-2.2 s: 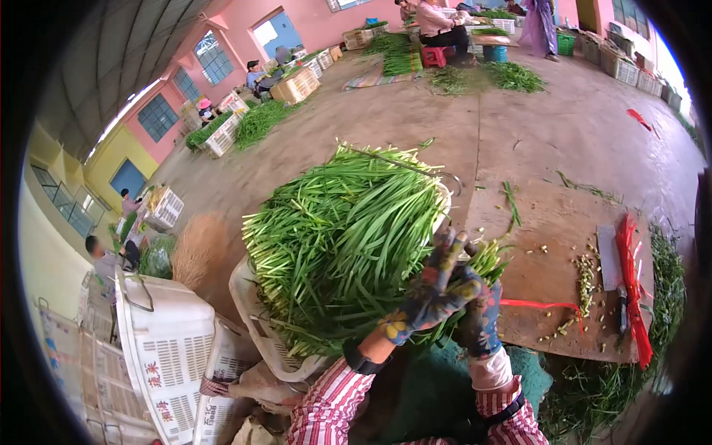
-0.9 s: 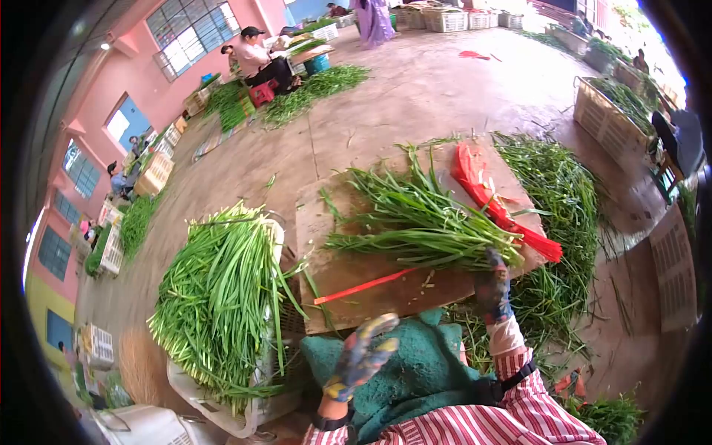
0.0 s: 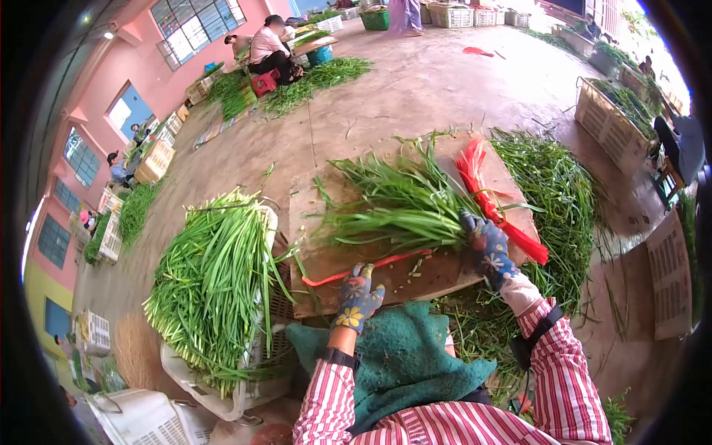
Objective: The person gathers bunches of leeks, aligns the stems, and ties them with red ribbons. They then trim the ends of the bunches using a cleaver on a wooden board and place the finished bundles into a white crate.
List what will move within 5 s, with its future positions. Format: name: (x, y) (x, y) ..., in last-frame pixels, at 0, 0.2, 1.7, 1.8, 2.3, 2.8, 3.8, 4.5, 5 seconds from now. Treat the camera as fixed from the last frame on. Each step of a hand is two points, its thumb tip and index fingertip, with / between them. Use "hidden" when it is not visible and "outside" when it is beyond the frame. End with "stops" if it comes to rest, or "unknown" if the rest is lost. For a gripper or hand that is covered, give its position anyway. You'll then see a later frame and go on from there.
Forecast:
large bunch of green leeks: (406, 209) (434, 182) (429, 203) stops
small bunch of green leeks: hidden hidden (461, 279) (454, 292) (460, 301) (471, 288) (426, 282) (444, 301) (349, 294)
left hand: (382, 289)/(369, 265) (381, 288)/(369, 266) (443, 316)/(458, 304) (442, 323)/(459, 312) (457, 341)/(465, 332) (454, 327)/(465, 321) (437, 314)/(450, 311) (458, 340)/(458, 321) (375, 324)/(379, 308)
right hand: (469, 243)/(467, 212) (473, 220)/(475, 204) (477, 325)/(467, 327) (467, 342)/(455, 344) (464, 351)/(460, 346) (522, 335)/(519, 342) (509, 244)/(502, 255) (465, 350)/(464, 342) (495, 347)/(501, 347)

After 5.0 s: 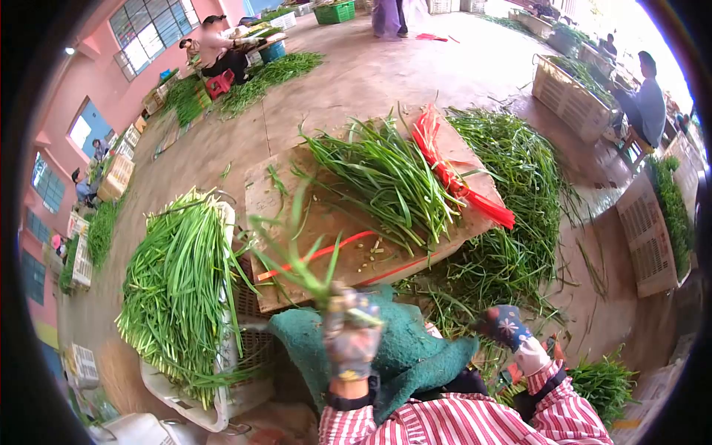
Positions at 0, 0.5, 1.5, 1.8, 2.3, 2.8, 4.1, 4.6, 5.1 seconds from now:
small bunch of green leeks: (306, 270) (289, 264) (369, 262) (367, 263) (370, 266) (361, 266) (324, 208) (289, 285) (350, 286)
left hand: (337, 300)/(340, 283) (324, 292)/(329, 277) (393, 307)/(396, 292) (383, 298)/(391, 290) (390, 301)/(396, 294) (380, 304)/(386, 293) (321, 261)/(342, 244) (307, 311)/(321, 287) (373, 310)/(380, 297)
right hand: (474, 318)/(480, 317) (415, 239)/(421, 235) (416, 296)/(410, 303) (413, 291)/(408, 301) (410, 286)/(405, 286) (412, 291)/(411, 284) (476, 259)/(464, 270) (489, 270)/(480, 272) (419, 315)/(414, 325)

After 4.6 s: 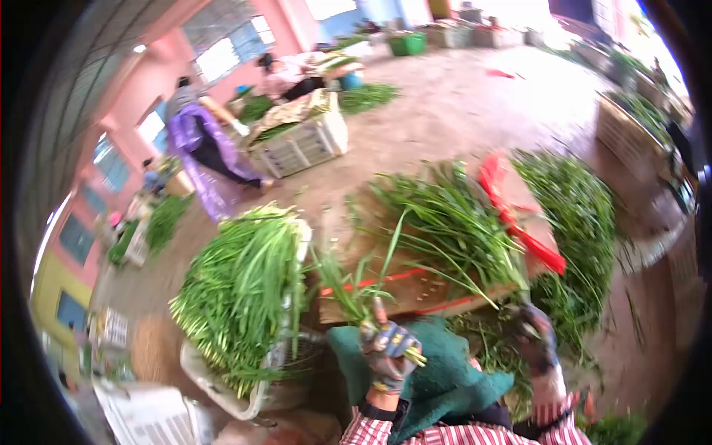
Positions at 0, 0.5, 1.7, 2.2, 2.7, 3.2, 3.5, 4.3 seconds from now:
small bunch of green leeks: (356, 300) (407, 311) (422, 307) (403, 308) (426, 311) (319, 320) (359, 317) (409, 320)
left hand: (367, 325)/(383, 306) (423, 335)/(432, 325) (441, 350)/(440, 340) (421, 333)/(428, 325) (438, 357)/(452, 347) (339, 358)/(345, 359) (375, 330)/(382, 323) (439, 338)/(448, 328)
right hand: (531, 312)/(522, 312) (461, 343)/(456, 352) (459, 334)/(455, 330) (515, 354)/(505, 353) (456, 302)/(444, 311) (544, 323)/(552, 326) (489, 311)/(488, 312) (471, 349)/(479, 351)

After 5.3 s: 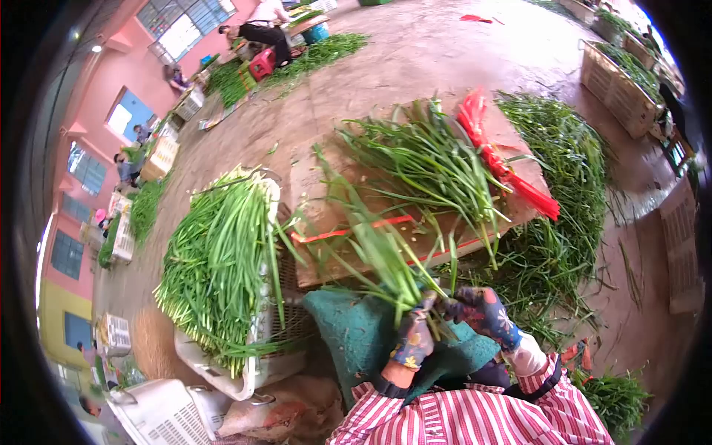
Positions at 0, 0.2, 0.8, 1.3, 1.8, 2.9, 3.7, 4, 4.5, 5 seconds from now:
small bunch of green leeks: (387, 261) (369, 276) (371, 272) (393, 263) (415, 258) (409, 255) (422, 251) (420, 256) (421, 261) (421, 265)
left hand: (429, 298)/(433, 287) (412, 290)/(415, 280) (411, 290)/(417, 280) (434, 292)/(437, 283) (434, 315)/(439, 308) (436, 293)/(445, 287) (439, 302)/(451, 297) (442, 299)/(449, 288) (443, 298)/(449, 292) (439, 299)/(449, 282)
right hand: (452, 304)/(446, 300) (529, 251)/(508, 245) (535, 223)/(521, 227) (472, 297)/(468, 305) (462, 298)/(462, 311) (455, 305)/(470, 308) (459, 298)/(449, 285) (547, 271)/(528, 275) (470, 302)/(462, 300) (443, 327)/(451, 324)

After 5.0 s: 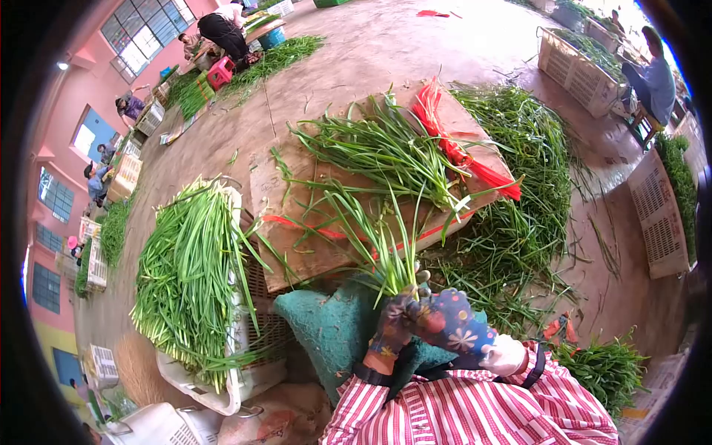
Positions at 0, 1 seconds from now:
small bunch of green leeks: (386, 256) (360, 260)
right hand: (416, 315)/(424, 311) (566, 197)/(564, 202)

